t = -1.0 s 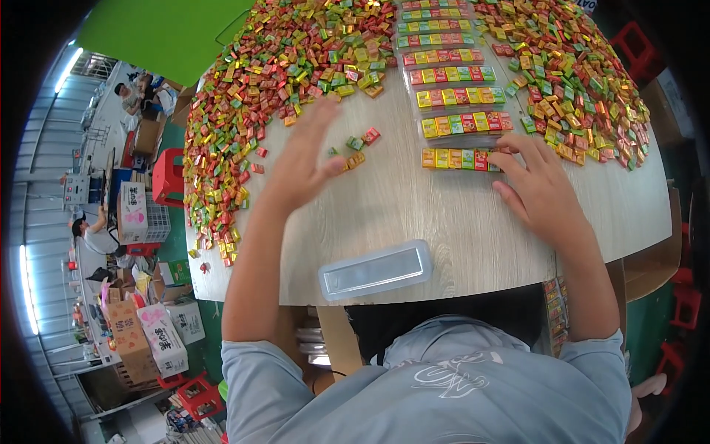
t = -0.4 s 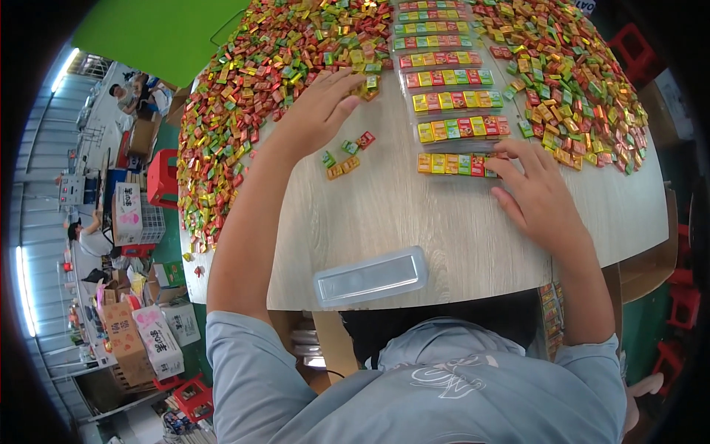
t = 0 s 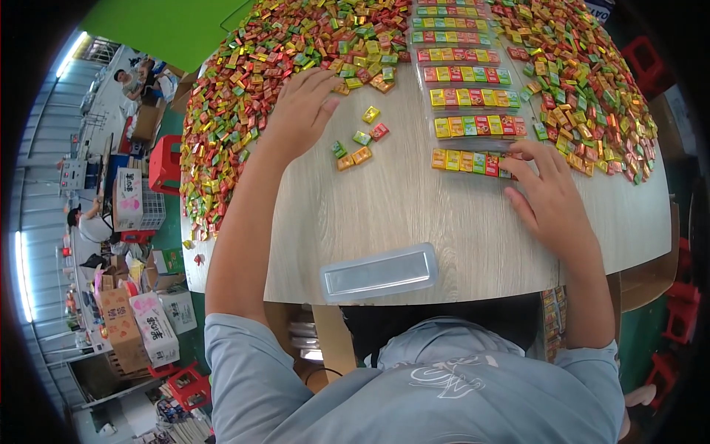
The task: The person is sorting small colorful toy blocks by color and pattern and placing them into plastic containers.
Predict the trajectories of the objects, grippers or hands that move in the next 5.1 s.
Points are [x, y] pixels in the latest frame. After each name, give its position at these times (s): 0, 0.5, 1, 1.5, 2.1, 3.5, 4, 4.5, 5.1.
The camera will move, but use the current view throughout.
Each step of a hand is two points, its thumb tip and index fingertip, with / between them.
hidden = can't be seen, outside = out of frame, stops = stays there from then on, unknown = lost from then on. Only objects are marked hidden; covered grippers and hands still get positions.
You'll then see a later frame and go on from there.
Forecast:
red toy block: [379, 131] [379, 131] [379, 131] [379, 131] [389, 140] [340, 192] [348, 188] [352, 194] [357, 207]
yellow toy block: [371, 114] [371, 114] [371, 114] [375, 116] [380, 131] hidden [334, 187] [337, 201] [344, 213]
yellow toy block: hidden hidden hidden [359, 114] hidden hidden [307, 196] stops
orange toy block: [362, 155] [362, 155] [362, 155] [362, 155] [366, 154] hidden hidden [322, 221] [332, 220]
green toy block: [362, 138] [362, 138] [362, 138] [362, 138] hidden hidden [308, 197] [310, 207] [322, 215]
left hand: [332, 98]/[337, 77] [340, 117]/[339, 92] [365, 119]/[367, 97] [365, 122]/[365, 106] [382, 170]/[379, 120] [352, 225]/[343, 165] [340, 224]/[324, 193] [331, 232]/[320, 211] [343, 231]/[327, 226]

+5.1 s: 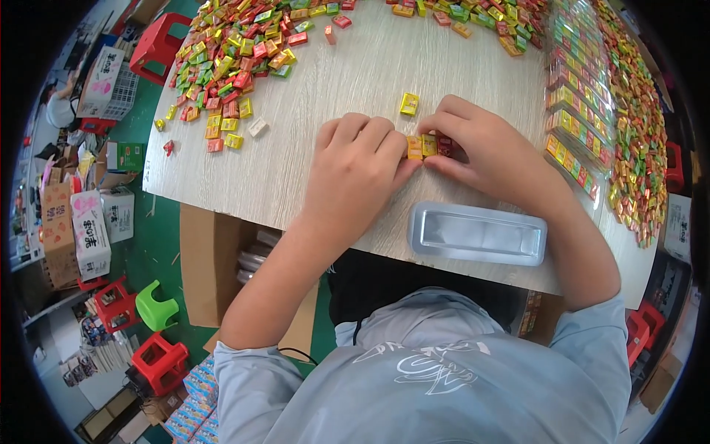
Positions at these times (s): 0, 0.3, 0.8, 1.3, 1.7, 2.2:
yellow toy block: [429, 145] [440, 146] [453, 135] [449, 111] [449, 110] [441, 112]
orange toy block: [415, 148] [426, 147] [439, 131] [435, 108] [434, 106] [425, 108]
orange toy block: [436, 93] [436, 93] [436, 93] [373, 130] [382, 107] [379, 115]
green toy block: [406, 135] [410, 143] [424, 129] [419, 107] [419, 104] [412, 105]
green toy block: hidden hidden [364, 132] [365, 124] [366, 118] [363, 114]
left hand: [408, 166]/[395, 152] [409, 178]/[410, 160] [375, 158]/[384, 122] [371, 148]/[358, 127] [382, 131]/[370, 93] [374, 128]/[378, 94]
right hand: [435, 161]/[427, 131] [434, 163]/[423, 131] [436, 142]/[433, 118] [428, 119]/[432, 93] [427, 117]/[431, 89] [430, 123]/[429, 89]

